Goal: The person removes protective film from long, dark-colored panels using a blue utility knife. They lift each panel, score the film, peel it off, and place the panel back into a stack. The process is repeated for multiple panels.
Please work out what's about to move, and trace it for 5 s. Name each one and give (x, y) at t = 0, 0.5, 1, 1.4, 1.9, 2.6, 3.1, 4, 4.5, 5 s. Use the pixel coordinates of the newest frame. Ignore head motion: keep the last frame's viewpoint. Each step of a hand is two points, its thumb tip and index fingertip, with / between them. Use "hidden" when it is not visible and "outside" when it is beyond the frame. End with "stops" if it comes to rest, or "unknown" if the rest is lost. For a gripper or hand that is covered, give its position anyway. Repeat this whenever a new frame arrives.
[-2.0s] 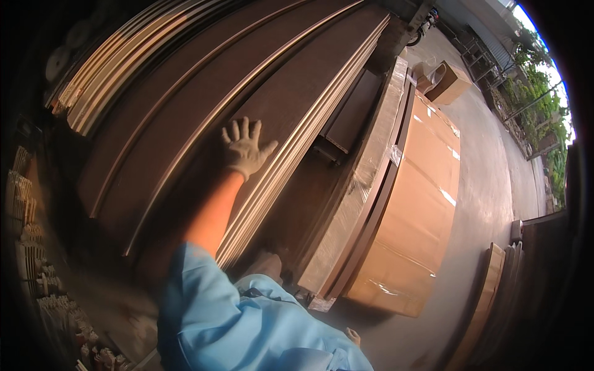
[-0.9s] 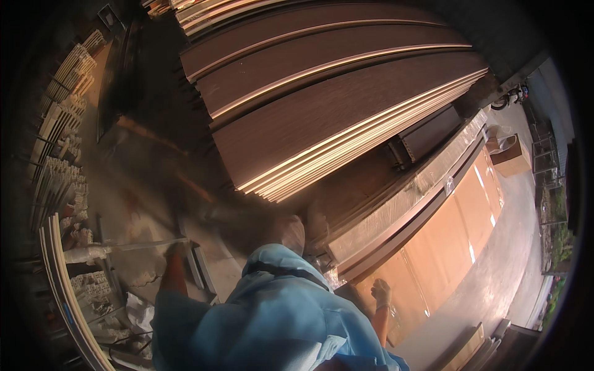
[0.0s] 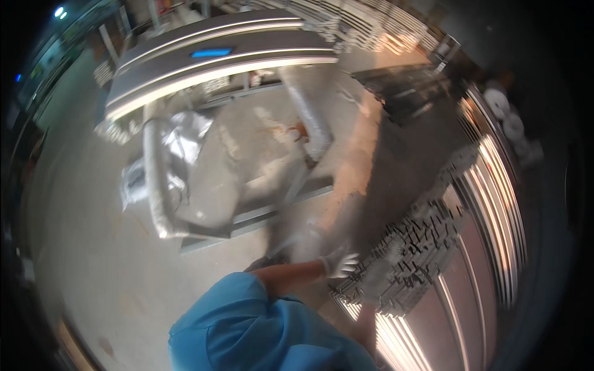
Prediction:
blue utility knife: (211, 53) (211, 53) (211, 53) (211, 53) (280, 22) (338, 40) (359, 65) (367, 79) (370, 70) (205, 106)
long dark brown panel: (218, 67) (218, 67) (218, 67) (218, 67) (228, 103) (213, 108) (217, 159) (237, 168) (237, 164) (258, 131)
left hand: (348, 240)/(357, 257) (202, 202)/(197, 190) (170, 162)/(172, 157) (157, 121)/(160, 118) (97, 114)/(98, 122) (107, 102)/(102, 119) (81, 181)/(86, 196) (89, 200)/(78, 207) (118, 196)/(112, 185) (126, 172)/(118, 159)
right hand: (365, 252)/(383, 238) (315, 256)/(318, 255) (263, 160)/(266, 157) (225, 64)/(232, 55) (272, 29)/(283, 31) (339, 47)/(340, 51) (360, 74)/(361, 82) (369, 86)/(371, 93) (366, 78)/(376, 78) (200, 124)/(203, 129)

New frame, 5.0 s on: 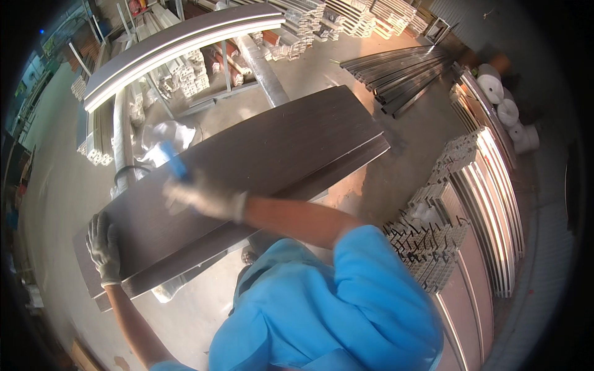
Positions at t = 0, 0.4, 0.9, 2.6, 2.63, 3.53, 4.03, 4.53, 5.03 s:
blue utility knife: (175, 161) (451, 134) (438, 143) (345, 53) (352, 59) (398, 142) (400, 139) (394, 128) (394, 131)
long dark brown panel: (243, 181) (236, 180) (251, 160) stops
black rubber strip: (130, 169) (130, 169) hidden (203, 98) (211, 101) (334, 152) (296, 166) (294, 162) (293, 158)
left hand: (110, 230)/(99, 216) (94, 217)/(81, 204) (133, 170)/(132, 166) (70, 211)/(67, 199) (73, 214)/(70, 203) (335, 155)/(340, 145) (353, 164)/(357, 157) (353, 149)/(352, 147) (354, 146)/(353, 144)
right hand: (173, 188)/(178, 188) (442, 126)/(435, 131) (438, 148)/(429, 154) (335, 63)/(342, 54) (343, 67)/(350, 59) (379, 149)/(374, 143) (380, 145)/(378, 143) (374, 131)/(373, 129) (374, 129)/(373, 129)

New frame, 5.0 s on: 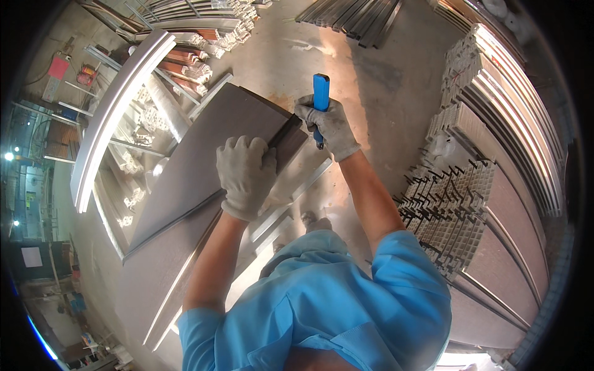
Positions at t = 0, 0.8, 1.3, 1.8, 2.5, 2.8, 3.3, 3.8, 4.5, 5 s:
blue utility knife: (321, 98) (319, 98) (355, 127) (325, 130) (308, 118) (250, 191) (280, 146) (310, 97) (258, 179) (212, 240)
black rubber strip: (213, 197) (178, 218) (227, 181) (209, 227) (211, 232) (197, 254) (193, 253) (199, 250) (199, 258) (178, 263)
left hand: (269, 152)/(264, 153) (282, 127)/(285, 112) (168, 231)/(160, 218) (182, 274)/(174, 269) (188, 275)/(180, 277) (191, 272)/(183, 275) (194, 275)/(185, 279) (194, 279)/(184, 282) (197, 270)/(192, 270) (166, 274)/(160, 264)
right hand: (297, 108)/(298, 106) (297, 105)/(300, 101) (355, 131)/(352, 125) (322, 140)/(336, 125) (306, 125)/(318, 122) (251, 196)/(264, 189) (278, 152)/(292, 146) (307, 102)/(321, 99) (257, 187)/(271, 181) (211, 246)/(220, 235)

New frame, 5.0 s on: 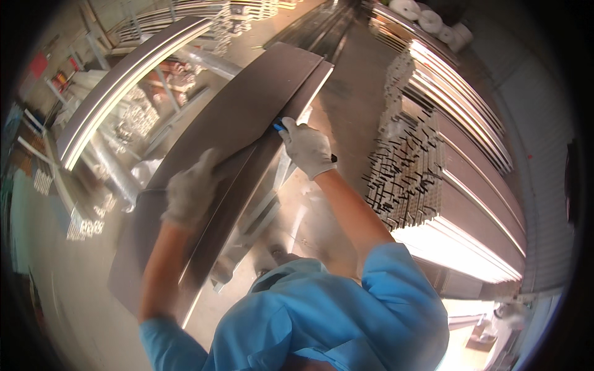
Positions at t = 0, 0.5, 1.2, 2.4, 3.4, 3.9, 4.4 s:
blue utility knife: (280, 128) (298, 106) (238, 203) (250, 185) (202, 287) (212, 254) (195, 288)
black rubber strip: (243, 151) (249, 162) (233, 207) (197, 260) (197, 261) (196, 259) (203, 260)
left hand: (218, 175)/(212, 164) (196, 253)/(188, 255) (219, 243)/(209, 243) (161, 323)/(167, 328) (168, 323)/(164, 319) (170, 325)/(170, 325) (176, 325)/(174, 324)
right hand: (280, 131)/(288, 123) (297, 110)/(303, 106) (241, 208)/(251, 197) (247, 189)/(258, 180) (199, 293)/(208, 278) (212, 262)/(222, 250) (197, 296)/(206, 287)

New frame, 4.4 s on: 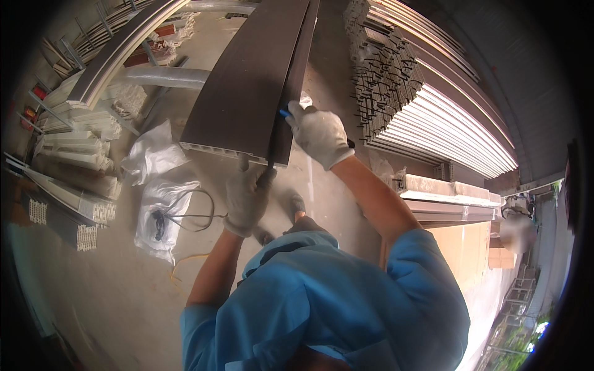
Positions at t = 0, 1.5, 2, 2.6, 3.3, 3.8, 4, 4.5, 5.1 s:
blue utility knife: (286, 115) (269, 197) (290, 184) (300, 193) (293, 200) (282, 201) (282, 202) (277, 203) (342, 169)
black rubber strip: (286, 93) (283, 88) (280, 91) (282, 88) (280, 92) (279, 91) (279, 94) (277, 97) (273, 97)
left hand: (271, 171)/(266, 176) (249, 182)/(246, 176) (282, 214)/(279, 200) (235, 194)/(226, 183) (246, 213)/(251, 211) (241, 210)/(248, 214) (241, 212)/(248, 216) (241, 213)/(248, 220) (183, 207)/(195, 208)
right hand: (291, 120)/(297, 110) (272, 203)/(268, 182) (290, 195)/(292, 161) (318, 209)/(315, 198) (304, 217)/(305, 200) (290, 213)/(295, 204) (289, 214)/(294, 204) (284, 213)/(290, 203) (340, 181)/(342, 181)

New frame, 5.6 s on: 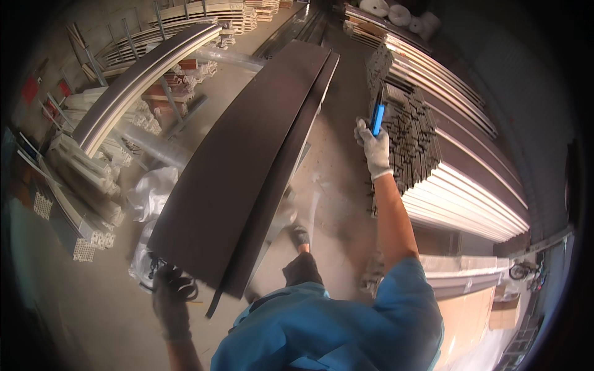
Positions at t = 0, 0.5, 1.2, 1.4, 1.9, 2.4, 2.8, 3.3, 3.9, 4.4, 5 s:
blue utility knife: (378, 118) (343, 45) (310, 43) (310, 43) (286, 17) (254, 31) (274, 35) (309, 50) (317, 34) (308, 39) (296, 25)
long dark brown panel: (246, 162) (261, 139) (265, 147) (263, 143) (230, 109) (202, 128) (198, 133) stops
long dark brown panel: hidden hidden (276, 131) (276, 131) (276, 131) (276, 131) (276, 131) (268, 163) (272, 188) (265, 182) (265, 182)
black rubber strip: (271, 172) (281, 153) (295, 171) (295, 169) (246, 129) (215, 140) (208, 144) stops
long coiled black rubber strip: (158, 269) (152, 312) (157, 320) (155, 322) (71, 310) (89, 288) (96, 306) (180, 334) (166, 308) (139, 172) (273, 51)
left hand: (156, 277)/(166, 268) (153, 296)/(152, 287) (160, 306)/(156, 300) (156, 307)/(155, 303) (78, 296)/(79, 296) (92, 276)/(93, 279) (102, 301)/(97, 302) (178, 316)/(187, 315) (132, 309)/(131, 301) (149, 157)/(155, 165) (284, 53)/(278, 58)
right hand: (358, 122)/(356, 123) (332, 52)/(335, 56) (310, 51)/(316, 53) (309, 51)/(313, 53) (283, 28)/(292, 33) (253, 42)/(260, 43) (275, 42)/(280, 42) (309, 55)/(315, 57) (313, 41)/(318, 39) (310, 47)/(308, 51) (298, 39)/(288, 38)

